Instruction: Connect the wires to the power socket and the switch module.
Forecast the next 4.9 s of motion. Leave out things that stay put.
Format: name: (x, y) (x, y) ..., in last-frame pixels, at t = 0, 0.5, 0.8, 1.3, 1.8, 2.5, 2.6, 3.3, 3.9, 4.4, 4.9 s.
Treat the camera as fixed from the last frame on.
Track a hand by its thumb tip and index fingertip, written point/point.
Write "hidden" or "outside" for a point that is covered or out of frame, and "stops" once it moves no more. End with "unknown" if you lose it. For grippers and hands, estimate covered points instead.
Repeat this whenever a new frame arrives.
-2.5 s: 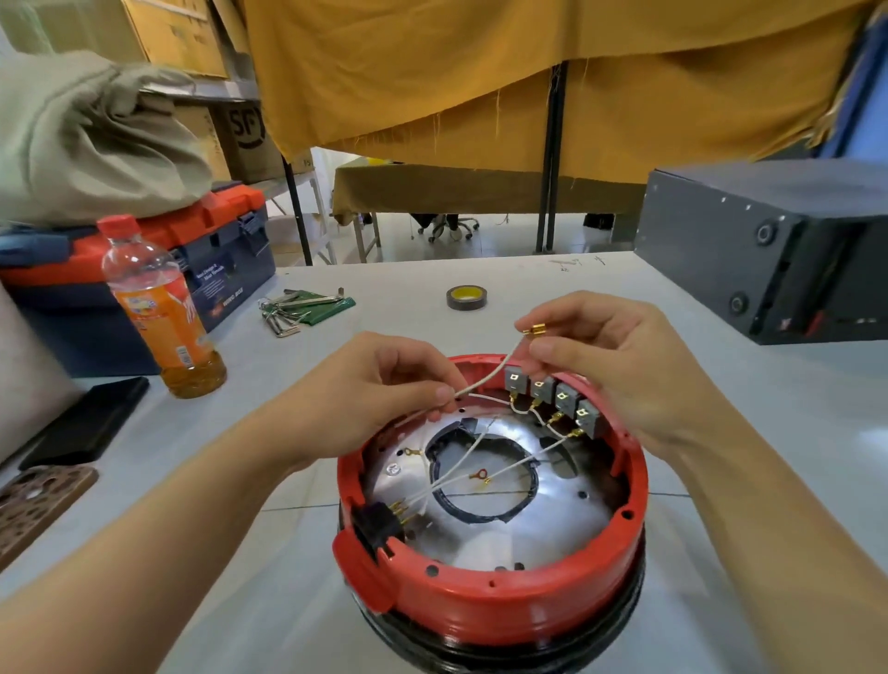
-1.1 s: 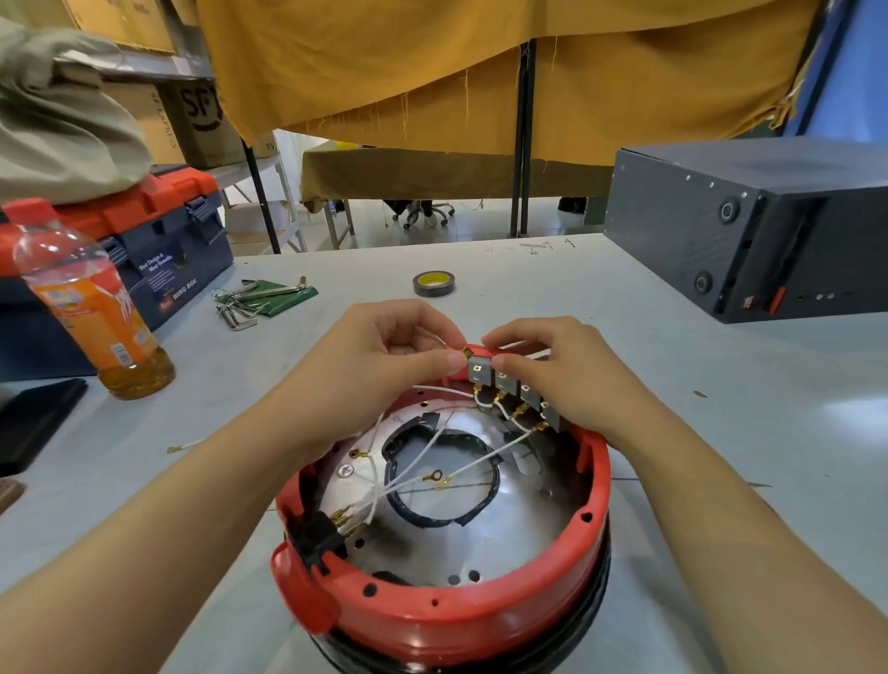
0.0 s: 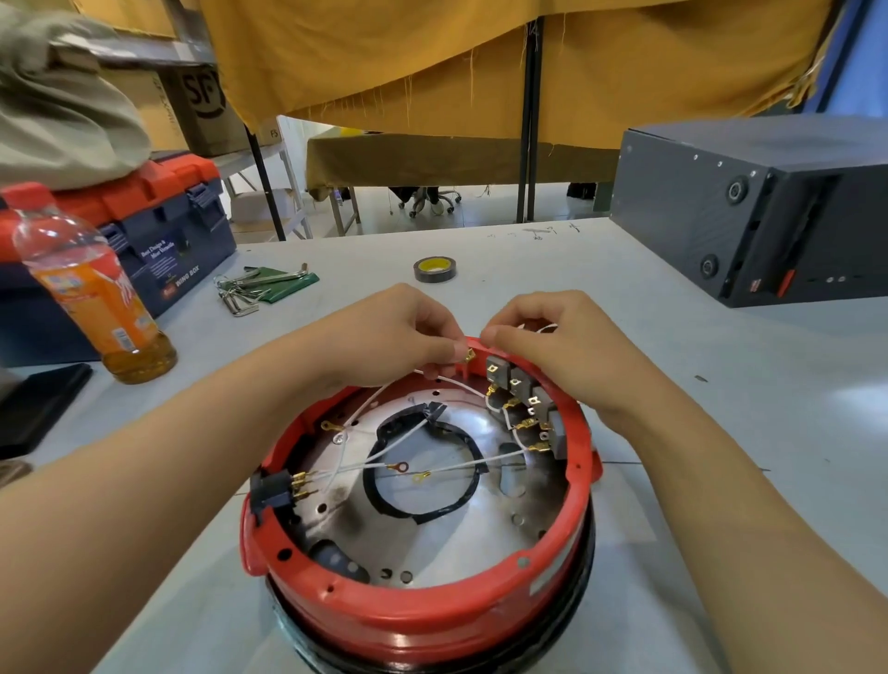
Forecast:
round red and black cooker base: (423, 493) (422, 496) (421, 494) (421, 495) (416, 488) (416, 487) (416, 488) (416, 487) (415, 488) (420, 483) (436, 478)
white wire with brass terminals: (441, 377) (443, 378) (452, 380) (463, 387) (469, 384) (480, 380) (480, 380) (475, 381) (474, 378) (406, 366) (406, 366)
white multi-terminal wire harness: hidden hidden hidden (268, 385) (268, 385) (268, 385) (268, 385) (268, 385) (268, 385) (262, 400) (258, 413)
left hand: (470, 345)/(470, 363) (479, 344)/(475, 364) (480, 356)/(484, 353) (480, 359)/(474, 365) (482, 361)/(478, 369) (485, 368)/(484, 380) (488, 369)/(482, 380) (476, 360)/(484, 365) (477, 355)/(485, 358) (363, 322)/(371, 326) (251, 434)/(254, 429)
right hand: (479, 327)/(478, 339) (457, 344)/(471, 363) (481, 346)/(488, 361) (486, 346)/(472, 330) (491, 341)/(472, 340) (491, 341)/(470, 340) (491, 340)/(470, 341) (490, 341)/(476, 339) (490, 339)/(475, 340) (484, 353)/(474, 344) (482, 350)/(471, 343)

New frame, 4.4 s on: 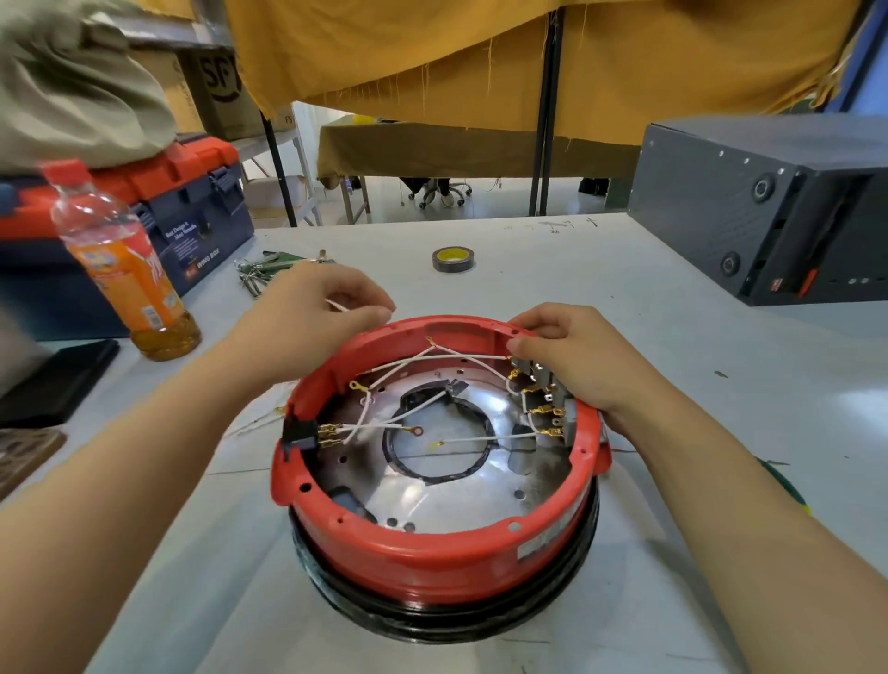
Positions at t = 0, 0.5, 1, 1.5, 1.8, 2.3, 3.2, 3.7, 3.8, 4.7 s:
round red and black cooker base: (441, 466) (456, 461) (458, 462) (457, 462) (453, 465) (446, 470) (446, 470) (446, 470) (446, 470) (434, 447)
white multi-terminal wire harness: (291, 379) (284, 392) (280, 397) (270, 339) (322, 300) (471, 329) (488, 351) (485, 401) (487, 410) (489, 413)
left hand: (393, 306)/(401, 309) (277, 413)/(280, 408) (284, 400)/(275, 394) (282, 337)/(263, 297) (344, 299)/(327, 249) (485, 333)/(488, 283) (491, 311)/(486, 310) (493, 364)/(492, 367) (497, 372)/(497, 378) (499, 376)/(497, 381)
right hand: (509, 341)/(499, 332) (507, 338)/(496, 331) (507, 335)/(496, 332) (508, 335)/(496, 330) (509, 314)/(502, 303) (493, 294)/(487, 311) (501, 319)/(507, 343) (518, 303)/(507, 300) (502, 329)/(492, 312) (513, 333)/(497, 323)

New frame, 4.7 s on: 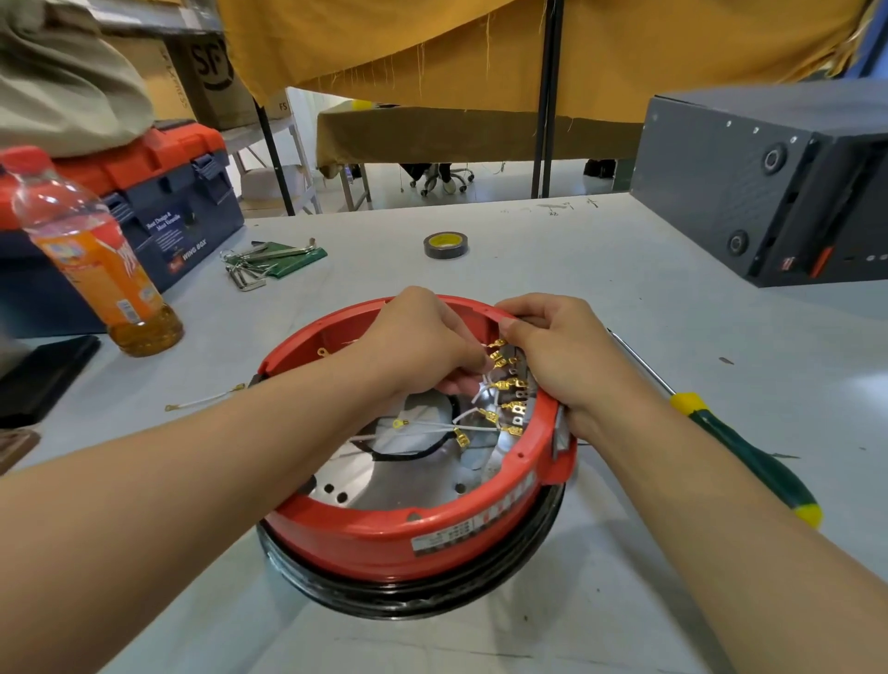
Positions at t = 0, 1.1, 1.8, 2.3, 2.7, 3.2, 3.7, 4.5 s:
left hand: (485, 367)/(483, 372) (481, 360)/(483, 372) (486, 361)/(491, 368) (487, 361)/(487, 368) (490, 363)/(492, 367) (478, 361)/(487, 367) (516, 382)/(511, 381) (501, 371)/(498, 379)
right hand: (501, 320)/(484, 310) (503, 319)/(491, 307) (506, 317)/(505, 303) (507, 321)/(505, 314) (507, 320)/(504, 316) (504, 318)/(507, 312) (502, 317)/(515, 328) (502, 315)/(515, 325)

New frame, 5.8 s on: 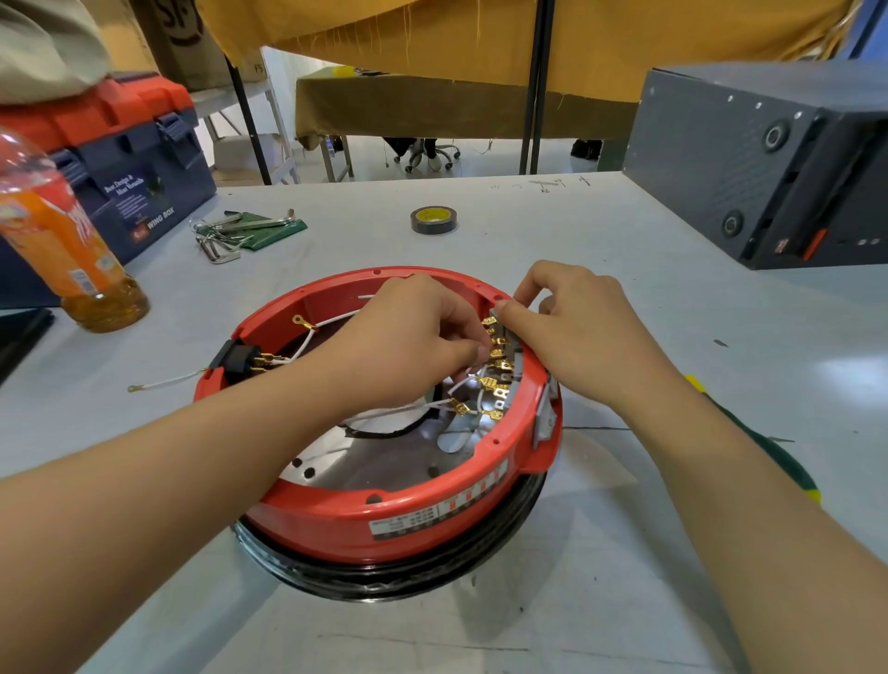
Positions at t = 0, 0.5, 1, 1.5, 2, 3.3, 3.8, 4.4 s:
round red and black cooker base: (382, 424) (382, 423) (384, 423) (397, 426) (394, 436) (392, 435) (391, 436) (394, 457)
white multi-terminal wire harness: (466, 382) (469, 384) (471, 385) (471, 399) (475, 405) (482, 402) (482, 402) (495, 409)
left hand: (486, 345)/(501, 357) (490, 346)/(500, 359) (492, 347)/(500, 358) (510, 367)/(511, 369) (507, 379)/(513, 379) (505, 368)/(499, 378) (512, 369)/(503, 379) (504, 367)/(506, 385)
right hand: (494, 293)/(510, 306) (494, 294)/(510, 312) (483, 302)/(506, 309) (497, 295)/(493, 304) (497, 296)/(483, 302) (497, 293)/(490, 299) (495, 301)/(494, 308) (497, 308)/(476, 313)

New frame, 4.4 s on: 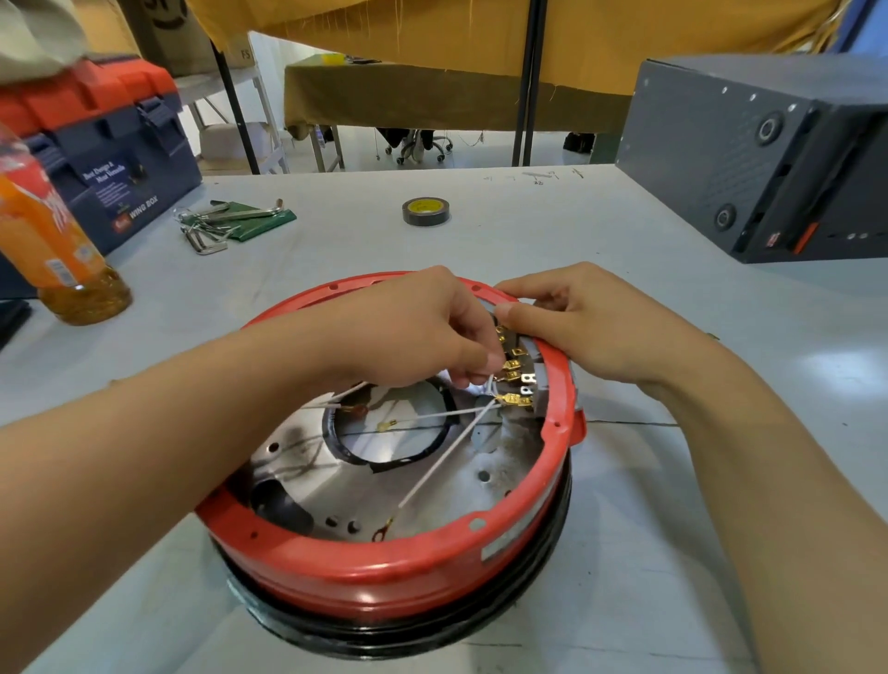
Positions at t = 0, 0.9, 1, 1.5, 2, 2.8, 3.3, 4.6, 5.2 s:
white multi-terminal wire harness: (488, 403) (489, 405) (488, 405) (490, 404) (496, 401) (483, 427) (479, 425) (500, 425) (506, 406)
left hand: (498, 360)/(500, 379) (495, 364)/(497, 383) (495, 365)/(497, 382) (501, 365)/(504, 384) (509, 360)/(497, 369) (528, 404)/(519, 401) (527, 403)/(514, 403) (533, 392)/(508, 401) (506, 389)/(516, 394)
right hand: (490, 300)/(470, 306) (488, 302)/(462, 308) (488, 301)/(462, 307) (490, 302)/(459, 311) (493, 306)/(491, 311) (495, 303)/(478, 309) (493, 307)/(475, 322) (491, 308)/(470, 317) (487, 307)/(472, 311)

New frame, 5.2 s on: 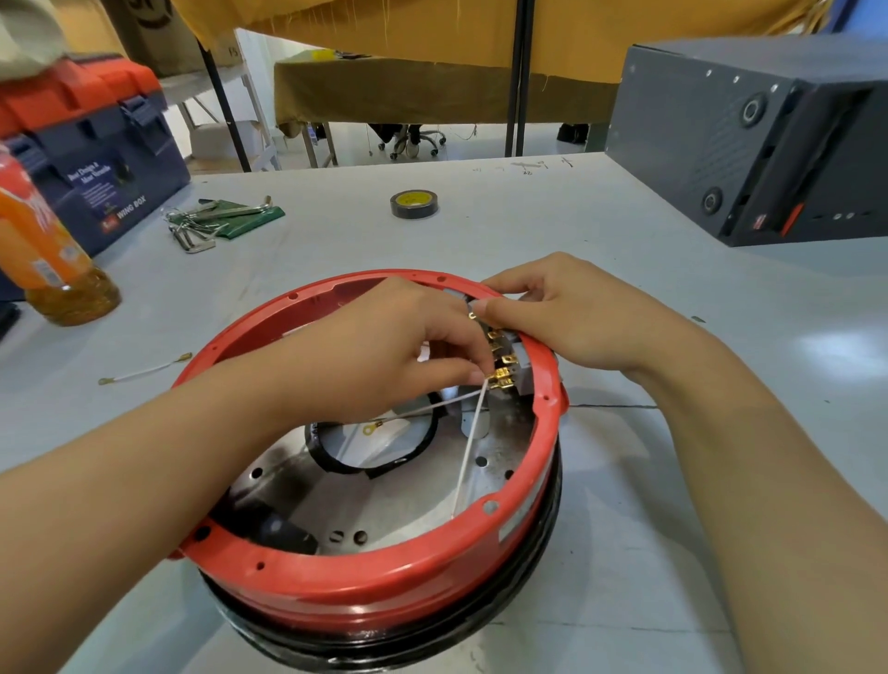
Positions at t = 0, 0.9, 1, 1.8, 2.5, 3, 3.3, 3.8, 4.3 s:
round red and black cooker base: (368, 454) (367, 455) (367, 454) (376, 446) (432, 432) (442, 429) (445, 429) (447, 432) (393, 441)
white multi-terminal wire harness: (484, 389) (487, 391) (487, 390) (455, 377) stops
short white jumper wire: hidden hidden hidden hidden hidden (222, 348) (147, 301) (150, 288) (289, 300)
left hand: (488, 375)/(498, 379) (490, 361)/(490, 374) (491, 362)/(490, 375) (369, 307)/(386, 269) (219, 321)/(229, 308) (225, 352)/(227, 355) (162, 310)/(135, 267) (163, 290)/(164, 260) (294, 268)/(310, 257)
right hand: (469, 294)/(455, 299) (473, 291)/(456, 308) (473, 291)/(456, 304) (459, 309)/(472, 296) (481, 288)/(470, 269) (480, 289)/(466, 273) (479, 286)/(467, 271) (478, 288)/(465, 274) (465, 288)/(447, 273)

